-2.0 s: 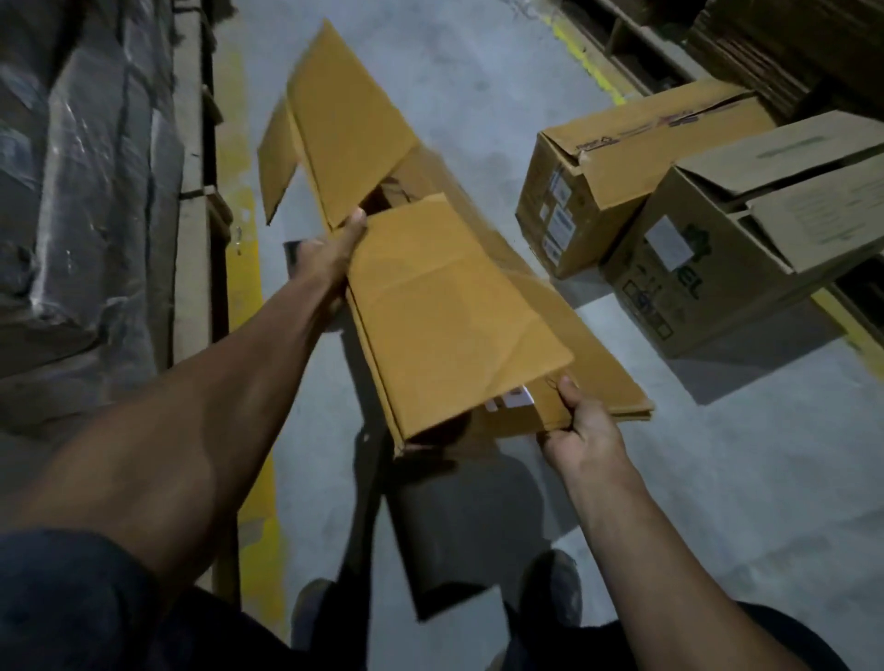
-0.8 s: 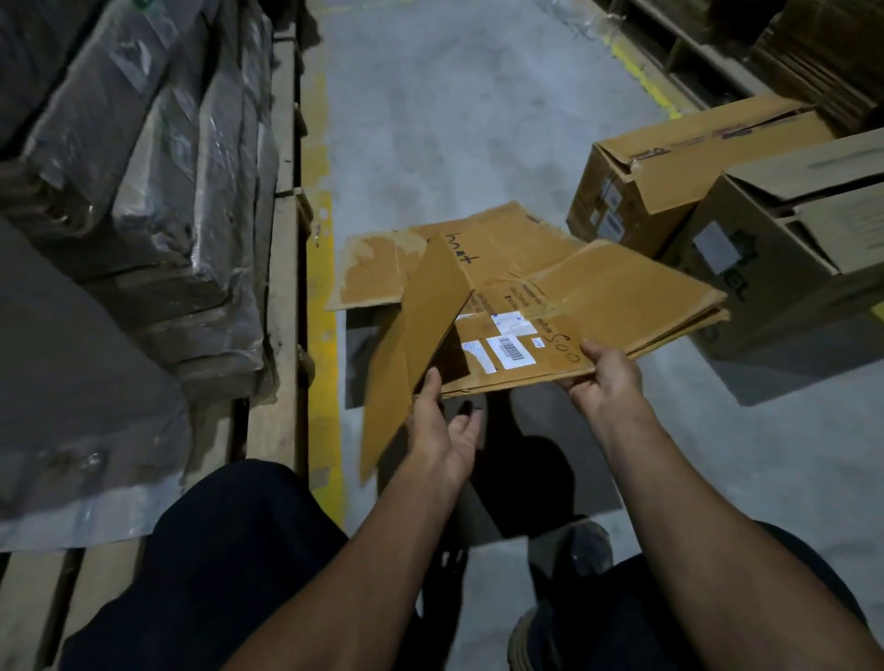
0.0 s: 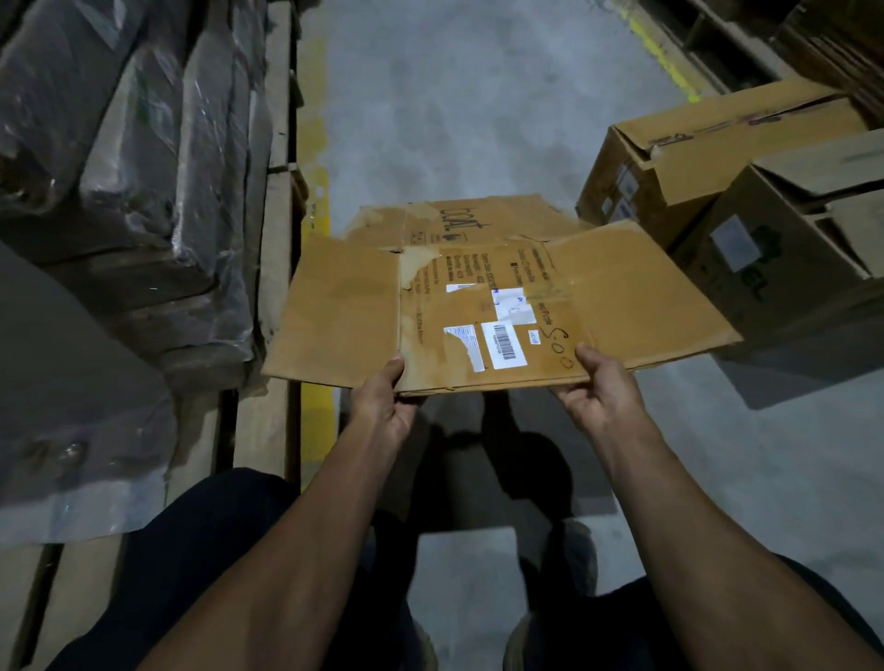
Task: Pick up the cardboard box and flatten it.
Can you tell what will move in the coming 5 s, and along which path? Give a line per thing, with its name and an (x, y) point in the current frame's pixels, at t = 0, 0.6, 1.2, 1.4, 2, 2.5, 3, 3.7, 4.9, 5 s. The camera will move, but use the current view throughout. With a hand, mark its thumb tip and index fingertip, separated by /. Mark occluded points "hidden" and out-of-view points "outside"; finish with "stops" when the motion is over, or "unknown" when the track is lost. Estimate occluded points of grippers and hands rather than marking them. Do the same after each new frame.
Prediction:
brown cardboard box marked boAt and 500: (481, 270) (449, 233) outside outside hidden hidden hidden outside outside outside
left hand: (406, 360)/(414, 355) (354, 291)/(352, 296) outside unknown
right hand: (571, 350)/(569, 342) (559, 281)/(580, 266) outside unknown

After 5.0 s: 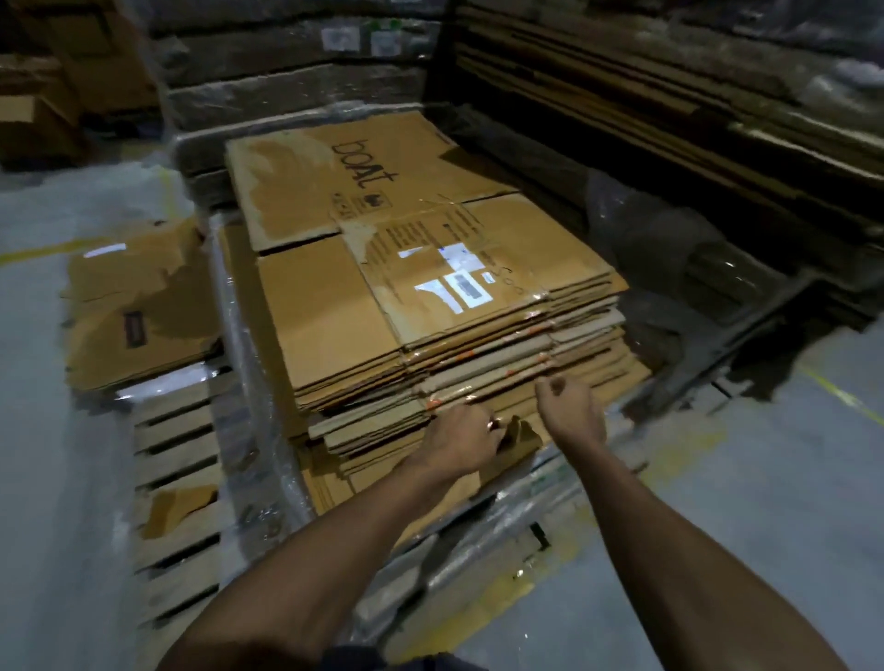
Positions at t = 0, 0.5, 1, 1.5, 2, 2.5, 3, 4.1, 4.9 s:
left hand: (502, 427)/(494, 427) (534, 599)/(527, 592) outside unknown
right hand: (539, 381)/(542, 393) outside outside unknown

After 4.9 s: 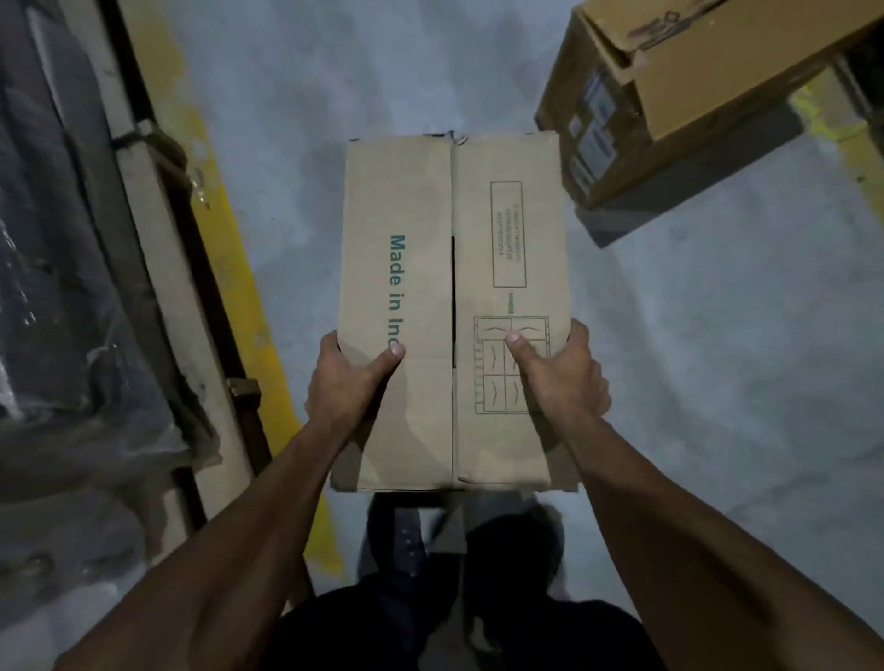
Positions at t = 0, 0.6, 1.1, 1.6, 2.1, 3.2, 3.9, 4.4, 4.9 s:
beige Ariel P&G cardboard box: (453, 311) (456, 302) (458, 320) (462, 356) (450, 474) (462, 334) (461, 407) (436, 496) (445, 442)
left hand: (407, 345)/(357, 336) (399, 348)/(354, 341) (383, 450)/(370, 436) (374, 450)/(366, 441) (307, 522)/(298, 491) (378, 537)/(315, 452) (355, 512)/(312, 448) (296, 524)/(206, 432) (313, 479)/(240, 420)
right hand: (515, 330)/(561, 327) (510, 340)/(553, 338) (527, 432)/(549, 428) (552, 444)/(568, 442) (535, 524)/(607, 445) (493, 582)/(565, 479) (529, 521)/(580, 463) (546, 546)/(630, 456) (536, 503)/(654, 417)

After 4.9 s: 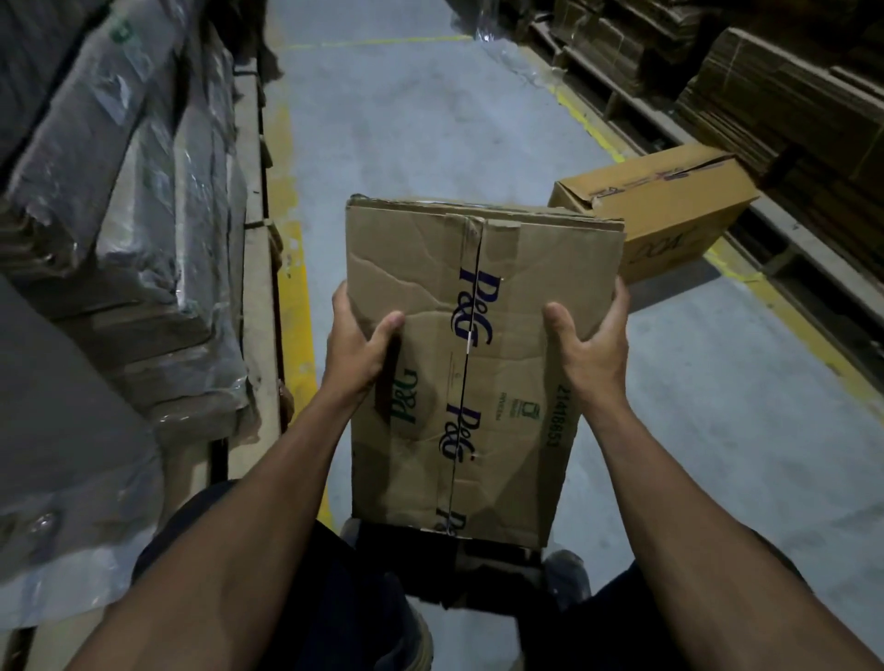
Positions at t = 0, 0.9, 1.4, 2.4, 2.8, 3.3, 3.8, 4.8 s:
beige Ariel P&G cardboard box: (472, 367) (472, 328) (499, 316) (485, 378) (489, 375) (469, 383) (477, 379) (494, 384)
left hand: (398, 316)/(357, 282) (408, 282)/(371, 313) (452, 370)/(431, 387) (501, 430)/(503, 395) (481, 405)/(452, 395) (386, 402)/(362, 396) (390, 398)/(384, 416) (389, 396)/(381, 416)
right hand: (543, 304)/(609, 274) (543, 297)/(563, 305) (544, 371)/(585, 374) (525, 431)/(558, 402) (525, 432)/(556, 400) (526, 432)/(556, 401) (522, 435)/(550, 403) (590, 436)/(586, 411)

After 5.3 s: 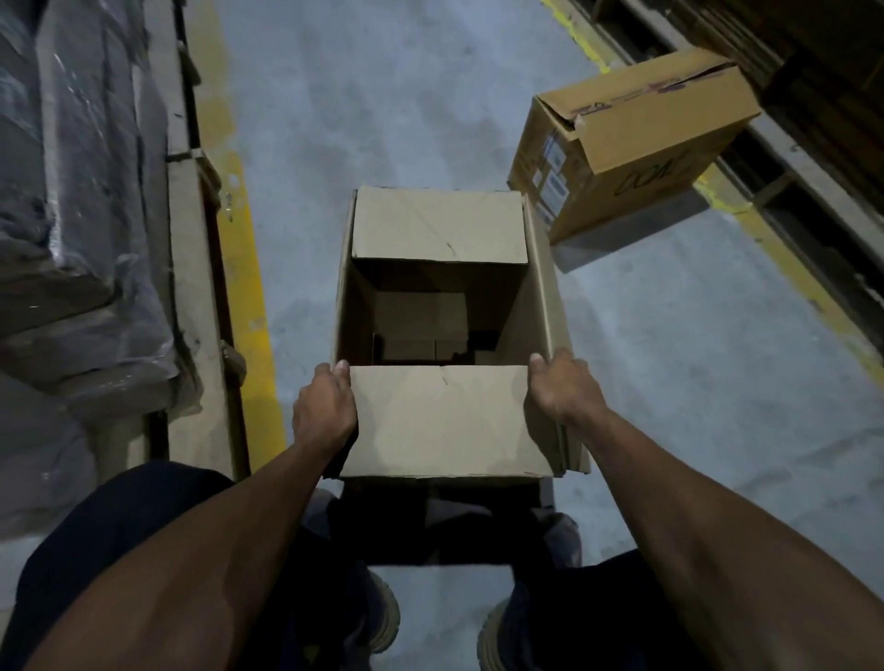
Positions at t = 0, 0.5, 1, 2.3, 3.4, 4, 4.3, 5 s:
beige Ariel P&G cardboard box: (445, 339) (448, 300) (442, 296) (440, 353) (440, 359) (444, 328) (445, 353) (438, 359)
left hand: (338, 359)/(336, 378) (349, 308)/(343, 323) (407, 270)/(382, 303) (411, 500)/(402, 472) (447, 237)/(446, 239) (467, 205)/(461, 186) (465, 217)/(452, 209) (375, 306)/(350, 254)
right hand: (536, 351)/(555, 356) (548, 313)/(555, 321) (493, 285)/(502, 318) (470, 501)/(482, 477) (538, 359)/(557, 333) (535, 354)/(555, 328) (531, 354)/(552, 328) (534, 362)/(551, 340)

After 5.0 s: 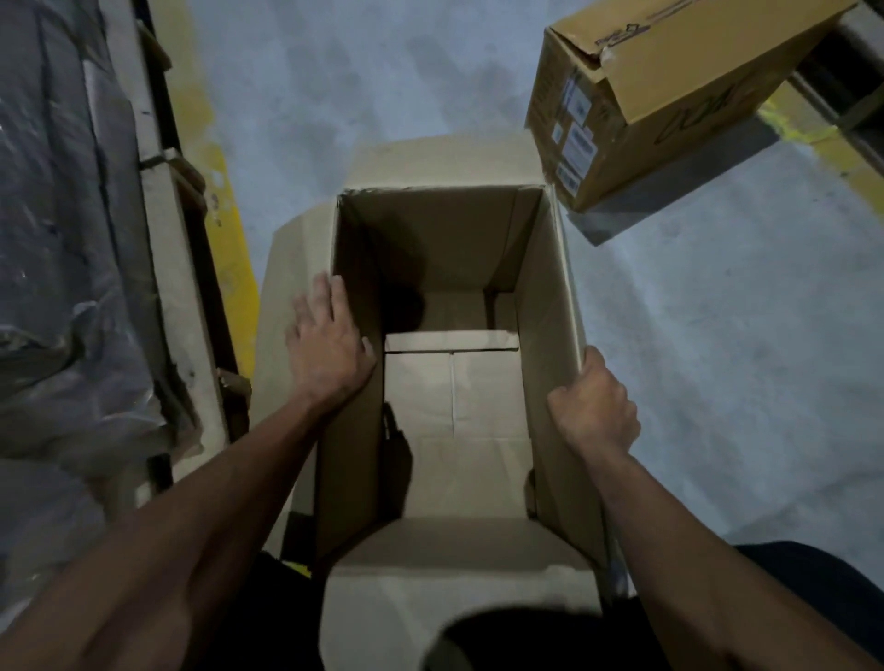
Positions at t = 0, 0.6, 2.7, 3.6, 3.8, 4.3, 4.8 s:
beige Ariel P&G cardboard box: (445, 394) (448, 415) (462, 335) (500, 356) (504, 349) (531, 372) (510, 381)
left hand: (365, 336)/(329, 276) (330, 415)/(321, 429) (536, 468)/(495, 467) (322, 350)/(293, 344) (316, 345)/(300, 341) (344, 410)/(336, 371) (324, 407)/(322, 399)
right hand: (561, 390)/(581, 359) (570, 425)/(574, 399) (659, 366)/(669, 310) (695, 379)/(702, 333) (705, 386)/(713, 345) (757, 396)/(768, 353) (728, 350)/(777, 315)

